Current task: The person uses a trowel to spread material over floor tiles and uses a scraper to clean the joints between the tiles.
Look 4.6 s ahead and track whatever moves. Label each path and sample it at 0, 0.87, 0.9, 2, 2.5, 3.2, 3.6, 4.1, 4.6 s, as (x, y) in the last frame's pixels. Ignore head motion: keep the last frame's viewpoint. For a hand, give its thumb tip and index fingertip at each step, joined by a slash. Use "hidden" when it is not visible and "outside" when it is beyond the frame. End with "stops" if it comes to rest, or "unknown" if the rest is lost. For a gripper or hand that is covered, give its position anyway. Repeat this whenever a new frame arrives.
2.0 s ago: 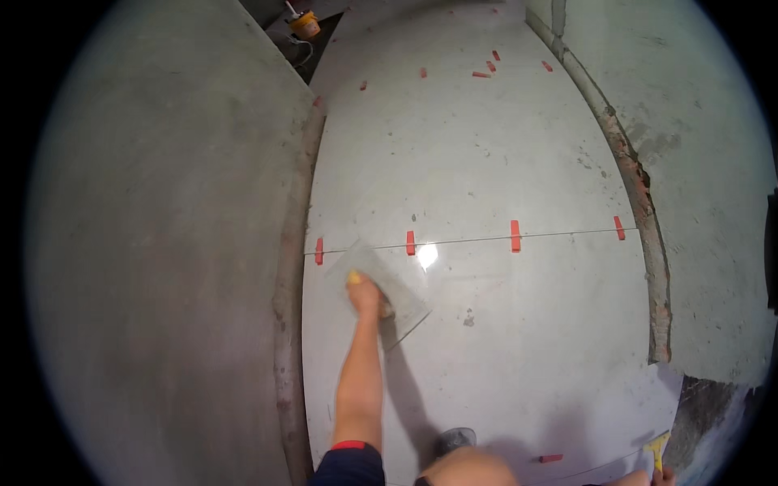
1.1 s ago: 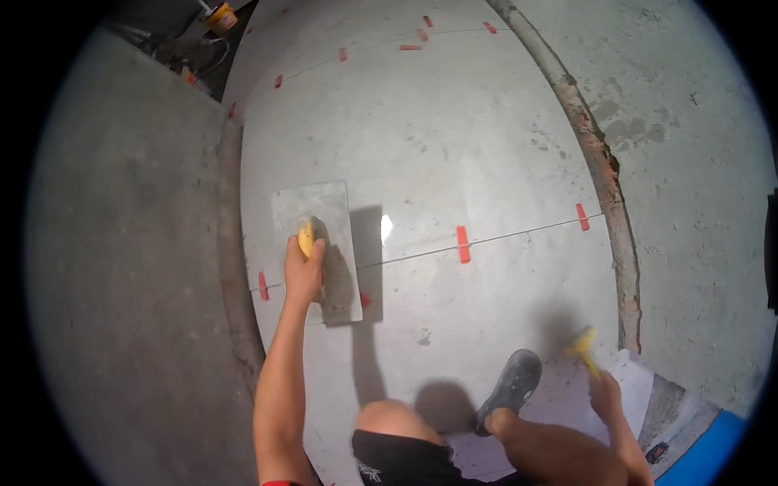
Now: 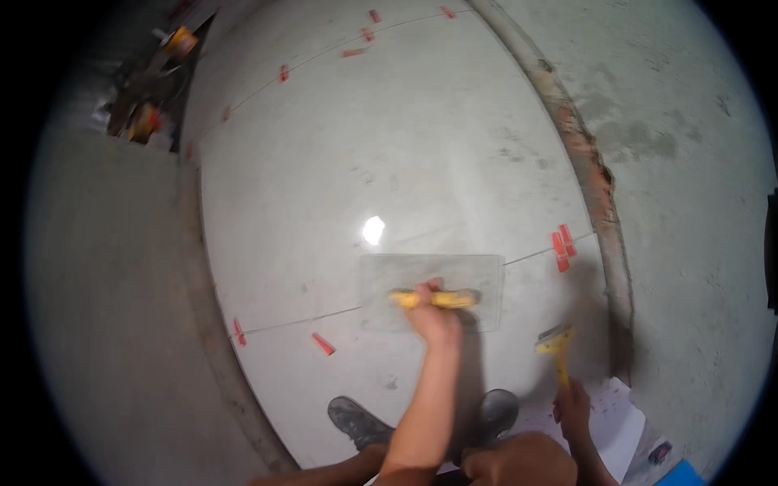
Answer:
steel trowel with yellow handle: (432, 295) (408, 230) (387, 225) (371, 369) (291, 330) (323, 345) (334, 368) (307, 404) (314, 417)
yellow scraper: (558, 352) (546, 379) (545, 377) (544, 354) (553, 326) (533, 317) (518, 276) (304, 319) (298, 310)
red tile leveling wedge: (559, 252) (505, 175) stops
left hand: (420, 286)/(418, 286) (400, 221)/(407, 221) (378, 213)/(385, 215) (375, 378)/(378, 368) (294, 336)/(291, 332) (323, 353)/(321, 346) (332, 377)/(330, 369) (312, 411)/(305, 407) (317, 426)/(312, 422)
right hand: (560, 388)/(555, 389) (542, 414)/(539, 413) (541, 412)/(538, 412) (551, 387)/(548, 389) (572, 352)/(565, 362) (546, 356)/(549, 364) (541, 319)/(548, 314) (308, 322)/(325, 328) (304, 317)/(318, 324)

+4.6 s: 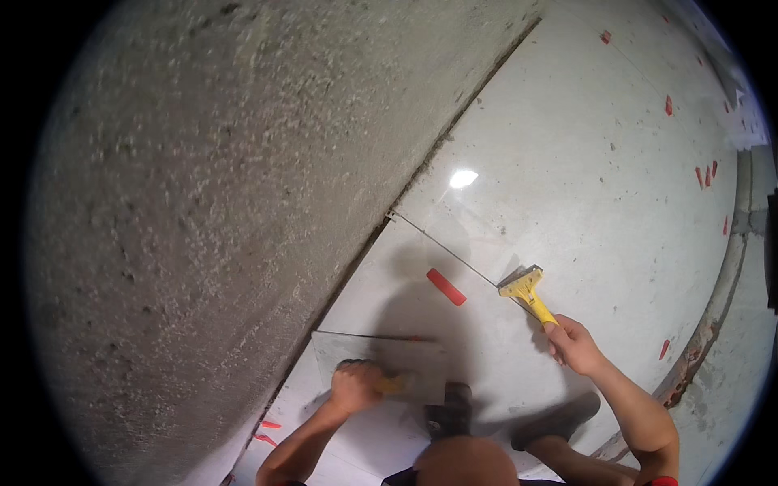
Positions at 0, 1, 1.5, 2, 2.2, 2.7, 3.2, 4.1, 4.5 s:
steel trowel with yellow handle: (379, 374) (384, 366) (384, 365) (384, 369) (382, 368) (385, 368) (382, 367) (502, 247) (583, 144)
yellow scraper: (530, 296) (450, 225) (436, 216) (507, 309) (460, 273) (447, 264) (438, 260) (661, 291) (664, 308)
left hand: (374, 385)/(374, 380) (378, 380)/(376, 372) (377, 378)/(374, 370) (376, 380)/(375, 373) (375, 380)/(373, 373) (375, 381)/(375, 373) (371, 381)/(371, 371) (375, 372)/(363, 355) (597, 146)/(565, 128)
right hand: (546, 322)/(541, 334) (466, 254)/(473, 265) (451, 244)/(460, 257) (542, 330)/(537, 307) (492, 295)/(492, 274) (479, 282)/(483, 270) (469, 280)/(473, 263) (657, 320)/(659, 316) (654, 330)/(655, 330)

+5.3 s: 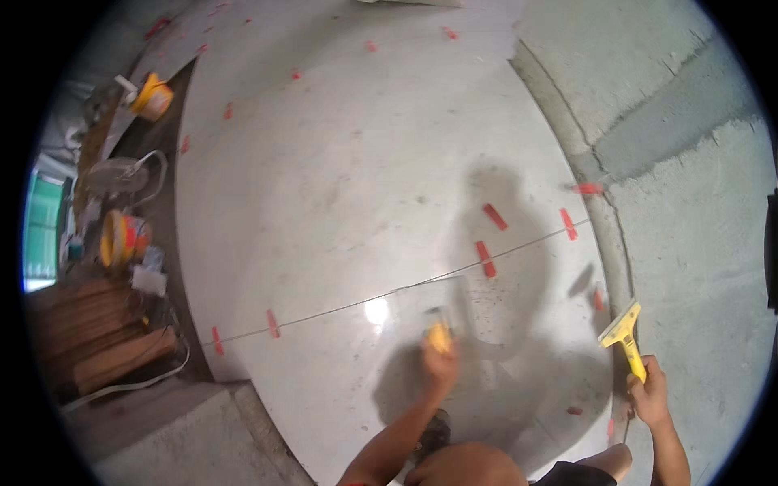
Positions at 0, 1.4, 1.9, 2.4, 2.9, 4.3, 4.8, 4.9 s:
steel trowel with yellow handle: (438, 328) (450, 338) (274, 357) (257, 349) (265, 324) (245, 311) (240, 325) (239, 322)
yellow scraper: (628, 340) (630, 349) (573, 260) (438, 161) (405, 144) (407, 20) (329, 105) (328, 109)
left hand: (453, 342)/(432, 330) (463, 350)/(453, 355) (272, 337)/(284, 344) (244, 338)/(257, 344) (234, 332)/(250, 326) (232, 304)/(243, 312) (243, 319)/(248, 331) (243, 315)/(246, 326)
right hand: (635, 379)/(636, 372) (629, 383)/(626, 379) (591, 301)/(579, 290) (479, 195)/(478, 196) (429, 153)/(433, 160) (432, 25)/(435, 29) (343, 102)/(353, 101) (341, 105)/(349, 103)

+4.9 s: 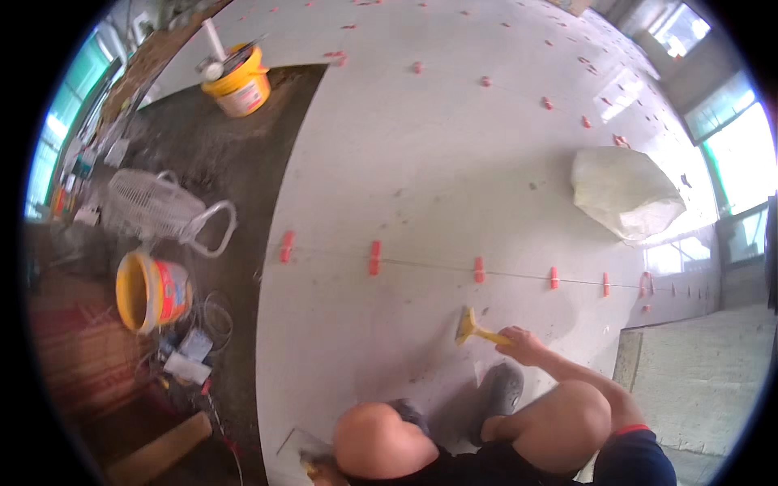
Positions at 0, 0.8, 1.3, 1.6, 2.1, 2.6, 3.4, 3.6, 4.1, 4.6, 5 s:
steel trowel with yellow handle: (309, 459) (479, 263) (504, 316) (524, 318) (558, 306) (483, 318) (385, 274) (316, 268) (457, 169) (506, 109) (556, 128)
yellow scraper: (478, 330) (449, 337) (429, 341) (391, 299) (321, 304) (288, 386) (317, 425) (335, 402) (286, 301) (342, 109) (334, 100)
red tile leveling wedge: (287, 247) (287, 247) (287, 247) (287, 247) (287, 247) (287, 247) (287, 247) (206, 267) hidden hidden hidden
left hand: (316, 458)/(315, 463) (468, 249)/(470, 266) (444, 364)/(449, 355) (405, 330)/(412, 322) (333, 324)/(341, 312) (291, 395)/(286, 385) (323, 420)/(318, 425) (342, 400)/(334, 398) (290, 304)/(282, 300) (351, 114)/(344, 110) (338, 101)/(332, 99)
right hand: (498, 349)/(499, 338) (466, 293)/(488, 260) (505, 322)/(506, 305) (522, 325)/(527, 306) (563, 316)/(566, 299) (481, 329)/(468, 311) (376, 279)/(372, 265) (310, 275)/(311, 264) (453, 175)/(452, 164) (507, 99)/(506, 107) (554, 123)/(553, 128)

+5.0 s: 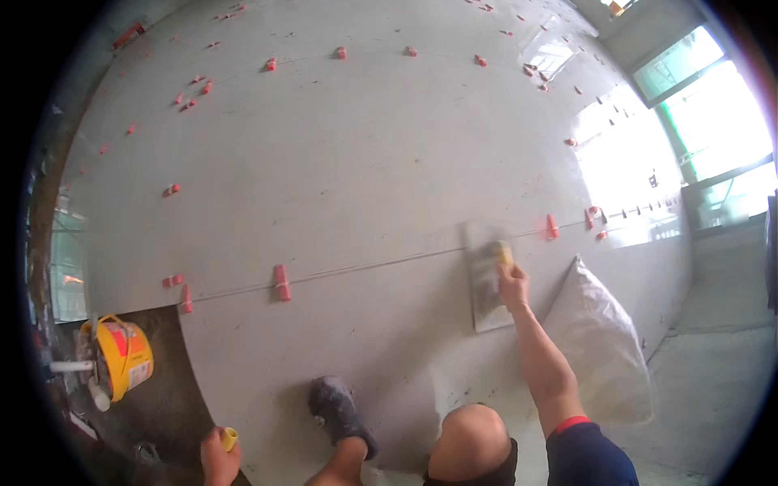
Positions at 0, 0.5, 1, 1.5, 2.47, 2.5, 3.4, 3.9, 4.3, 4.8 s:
steel trowel with yellow handle: (496, 275) (482, 259) (521, 260) (575, 236) (535, 417) (539, 419) (569, 405) (587, 348) (585, 363) (586, 389)
yellow scraper: (227, 439) (320, 222) (344, 202) (345, 210) hidden hidden (507, 211) (516, 215) (507, 207) (502, 206)
white woven sack: (602, 343) (602, 343) (602, 343) (602, 343) (563, 467) (560, 473) (599, 438) stops
left hand: (232, 442)/(224, 436) (360, 237)/(349, 215) (349, 225)/(336, 197) (350, 234)/(335, 207) (402, 178)/(394, 172) (404, 176)/(396, 171) (507, 219)/(503, 205) (517, 234)/(508, 219) (507, 224)/(501, 214) (502, 222)/(496, 211)
right hand: (493, 267)/(491, 272) (486, 266)/(487, 262) (527, 258)/(523, 264) (588, 233)/(581, 234) (548, 412)/(544, 413) (548, 414)/(544, 415) (572, 400)/(569, 405) (592, 352)/(588, 356) (588, 364)/(583, 367) (591, 385)/(585, 390)

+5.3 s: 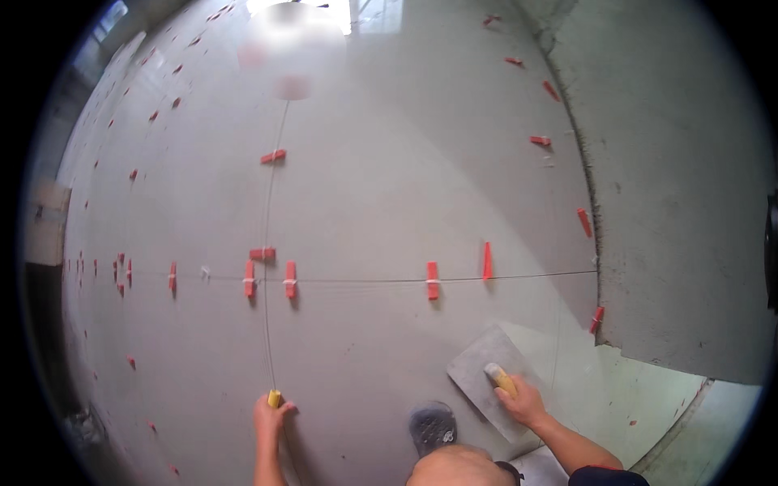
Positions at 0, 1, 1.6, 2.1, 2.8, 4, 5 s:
steel trowel with yellow handle: (501, 383) (334, 304) (312, 315) (279, 291) (260, 316) (352, 301) (378, 325)
yellow scraper: (275, 400) (286, 402) (290, 401) (290, 393) (288, 402) outside outside
red tile leveling wedge: (433, 281) (254, 270) hidden hidden hidden hidden hidden
left hand: (294, 407)/(276, 405) (305, 401)/(286, 403) (304, 399)/(286, 400) (307, 394)/(288, 395) (305, 399)/(288, 401) (253, 478)/(248, 478) outside
right hand: (501, 386)/(510, 374) (319, 316)/(328, 300) (297, 316)/(310, 305) (259, 300)/(271, 286) (241, 326)/(250, 312) (338, 296)/(333, 262) (330, 322)/(313, 293)

